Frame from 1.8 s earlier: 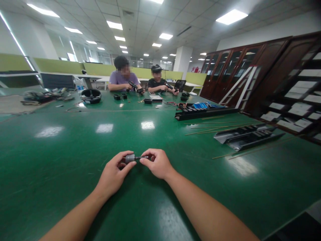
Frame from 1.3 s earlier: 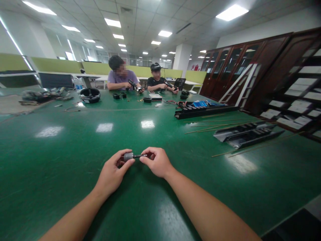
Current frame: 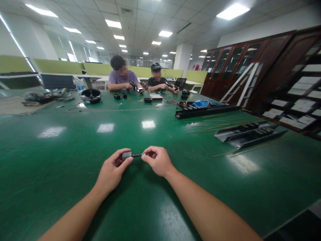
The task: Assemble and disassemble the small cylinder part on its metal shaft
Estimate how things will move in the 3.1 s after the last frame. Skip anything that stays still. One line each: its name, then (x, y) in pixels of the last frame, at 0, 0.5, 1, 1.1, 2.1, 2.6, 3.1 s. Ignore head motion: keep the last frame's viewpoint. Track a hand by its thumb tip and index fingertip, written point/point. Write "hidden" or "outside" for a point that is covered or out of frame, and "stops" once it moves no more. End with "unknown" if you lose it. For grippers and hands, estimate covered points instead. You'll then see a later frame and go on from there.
small metal coil spring: (145, 155) (146, 154) (146, 154) (147, 154) (144, 161) stops
left hand: (132, 158)/(131, 151) (131, 157)/(129, 150) (129, 155)/(127, 150) (128, 153)/(126, 149) unknown
right hand: (143, 157)/(143, 156) (143, 157)/(143, 156) (143, 157)/(143, 156) (143, 157)/(143, 156) (138, 165)/(138, 164) stops

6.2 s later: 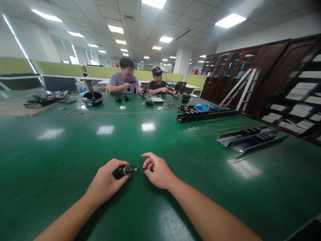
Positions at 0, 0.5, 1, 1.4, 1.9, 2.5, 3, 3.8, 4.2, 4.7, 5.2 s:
metal shaft with gray cylinder: (126, 171) (126, 175) (128, 176) (129, 176) (128, 173) (134, 172) (133, 173) stops
small metal coil spring: (130, 170) (134, 172) (138, 174) (139, 174) (137, 172) (136, 168) (135, 170) (139, 173) stops
left hand: (128, 176)/(129, 167) (131, 179)/(132, 167) (131, 181)/(133, 167) (132, 183)/(134, 169) (133, 178)/(134, 169) (134, 174)/(133, 164) (134, 179)/(136, 168) stops
right hand: (147, 173)/(141, 158) (142, 179)/(137, 165) (141, 181)/(137, 170) (141, 181)/(138, 173) (139, 180)/(139, 175) (133, 180)/(134, 177) (135, 179)/(134, 174) (139, 179)/(136, 166) (140, 177)/(137, 172) stops

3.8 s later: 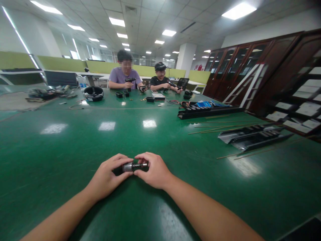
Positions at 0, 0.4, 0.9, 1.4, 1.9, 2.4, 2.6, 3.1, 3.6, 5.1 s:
metal shaft with gray cylinder: (128, 167) (129, 168) (129, 167) (129, 168) (128, 166) (127, 165) (127, 165) (127, 164) (125, 161) (124, 160)
small metal coil spring: (137, 166) (139, 166) (140, 165) (140, 166) (140, 165) (139, 164) (139, 164) (141, 162) (144, 159) (147, 158)
left hand: (131, 171)/(135, 162) (131, 172)/(133, 162) (131, 172)/(132, 164) (131, 172)/(133, 164) (130, 171)/(132, 163) (130, 170)/(131, 162) (129, 170)/(131, 162) (129, 169)/(130, 160) (128, 168)/(129, 158) (128, 166)/(127, 155)
right hand: (137, 172)/(135, 160) (138, 171)/(135, 165) (136, 171)/(135, 166) (136, 171)/(136, 167) (136, 169)/(135, 167) (136, 168)/(136, 165) (136, 168)/(136, 164) (137, 166)/(138, 163) (140, 163)/(140, 161) (142, 161)/(142, 159)

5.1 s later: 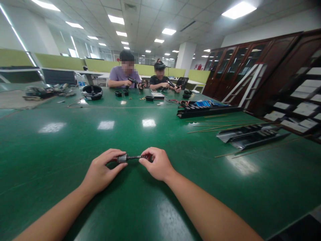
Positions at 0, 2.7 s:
right hand: (141, 160)/(141, 158) (138, 160)/(142, 166)

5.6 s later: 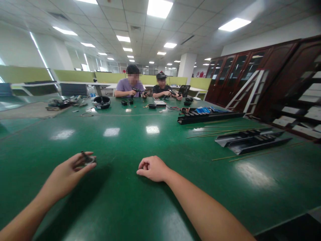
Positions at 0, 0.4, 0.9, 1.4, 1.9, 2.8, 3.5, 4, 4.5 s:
metal shaft with gray cylinder: hidden (131, 160) (134, 162) (134, 164) (134, 162) (139, 161) (131, 157) (133, 160) (135, 160)
small metal coil spring: hidden (132, 158) (134, 163) (134, 165) (140, 161) (134, 158) (133, 156) (140, 159) (143, 159)
right hand: (138, 173)/(140, 171) (147, 164)/(143, 156) (145, 167)/(141, 159) (145, 167)/(140, 160) (146, 167)/(140, 158) (135, 168)/(139, 162) (139, 160)/(139, 155) (140, 165)/(139, 154) (142, 162)/(140, 159)

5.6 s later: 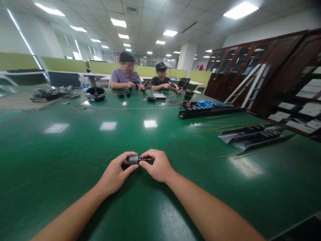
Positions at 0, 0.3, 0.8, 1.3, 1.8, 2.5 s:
right hand: (141, 162)/(139, 160) (141, 162)/(139, 160) (140, 163)/(140, 160) (141, 161)/(141, 159) (142, 160)/(142, 158) (145, 157)/(145, 156)

